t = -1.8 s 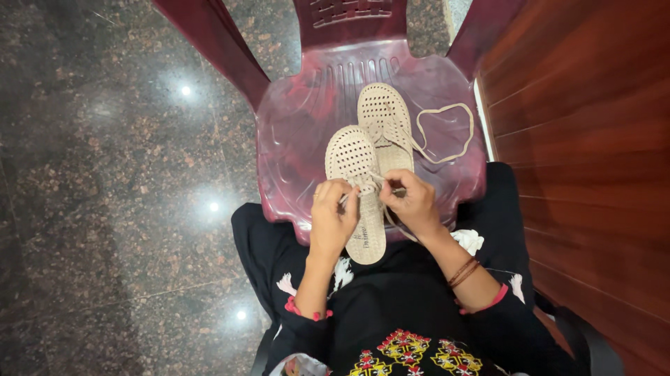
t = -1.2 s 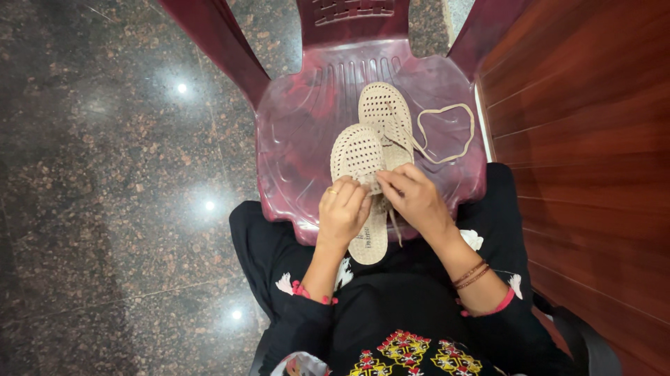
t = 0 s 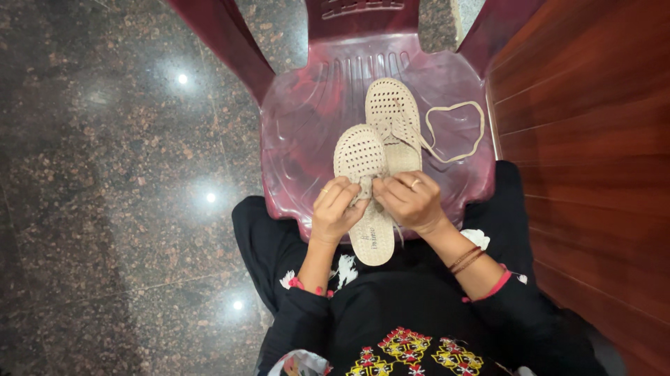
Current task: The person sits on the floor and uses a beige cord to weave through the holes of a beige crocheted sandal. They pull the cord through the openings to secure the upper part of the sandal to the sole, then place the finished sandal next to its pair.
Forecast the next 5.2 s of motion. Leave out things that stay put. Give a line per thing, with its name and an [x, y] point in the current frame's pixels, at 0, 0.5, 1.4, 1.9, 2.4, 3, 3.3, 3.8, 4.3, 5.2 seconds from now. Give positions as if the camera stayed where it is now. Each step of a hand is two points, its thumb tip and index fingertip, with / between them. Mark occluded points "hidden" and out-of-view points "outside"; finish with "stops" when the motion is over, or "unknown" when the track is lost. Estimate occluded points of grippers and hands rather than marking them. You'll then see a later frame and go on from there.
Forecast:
beige cord: [371, 180] [367, 180] [366, 176] [367, 177] [364, 177] [362, 177] [362, 177] [358, 174] [358, 176] [361, 171]
left hand: [363, 192]/[358, 187] [361, 188]/[359, 179] [356, 186]/[357, 183] [359, 186]/[356, 184] [359, 188]/[353, 187] [354, 194]/[351, 194] [359, 184]/[352, 185] [354, 191]/[350, 188] [352, 192]/[350, 184] [347, 194]/[348, 191]
right hand: [374, 189]/[374, 180] [375, 186]/[376, 180] [377, 185]/[375, 173] [380, 184]/[380, 181] [375, 183]/[374, 179] [375, 185]/[368, 176] [374, 185]/[368, 176] [372, 184]/[369, 179] [375, 187]/[368, 179] [380, 184]/[369, 167]

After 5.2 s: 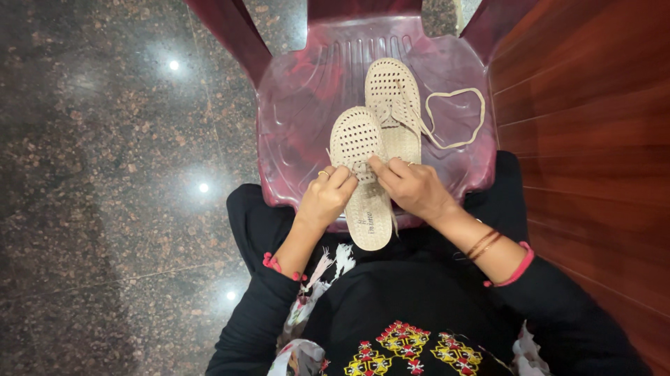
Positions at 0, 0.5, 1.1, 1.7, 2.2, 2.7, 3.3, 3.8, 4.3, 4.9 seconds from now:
left hand: [348, 187]/[349, 183] [356, 183]/[352, 182] [356, 181]/[353, 177] [355, 173]/[354, 172] [359, 175]/[357, 173] [357, 175]/[351, 177] [352, 179]/[349, 174] [349, 182]/[344, 178] stops
right hand: [382, 176]/[371, 159] [381, 158]/[375, 146] [379, 173]/[372, 162] [374, 174]/[375, 170] [377, 175]/[383, 179] [378, 170]/[378, 173] [378, 166]/[383, 158] [374, 166]/[377, 157] [376, 166]/[379, 156] [385, 173]/[382, 158]

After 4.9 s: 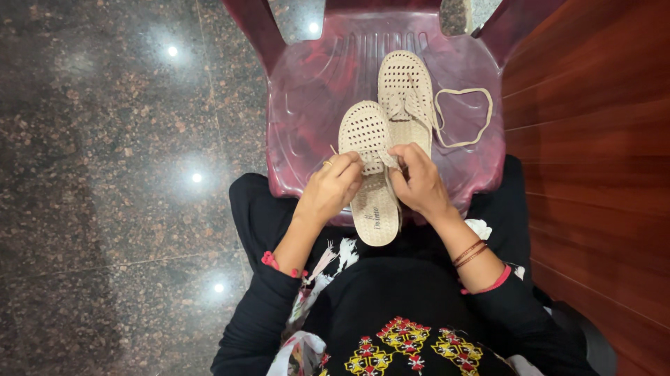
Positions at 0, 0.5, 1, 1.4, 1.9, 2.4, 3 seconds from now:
right hand: [395, 167]/[393, 151] [390, 167]/[381, 155] [397, 172]/[384, 157] [387, 170]/[386, 167] [370, 166]/[370, 166] [385, 173]/[385, 173] [384, 172]/[386, 175]

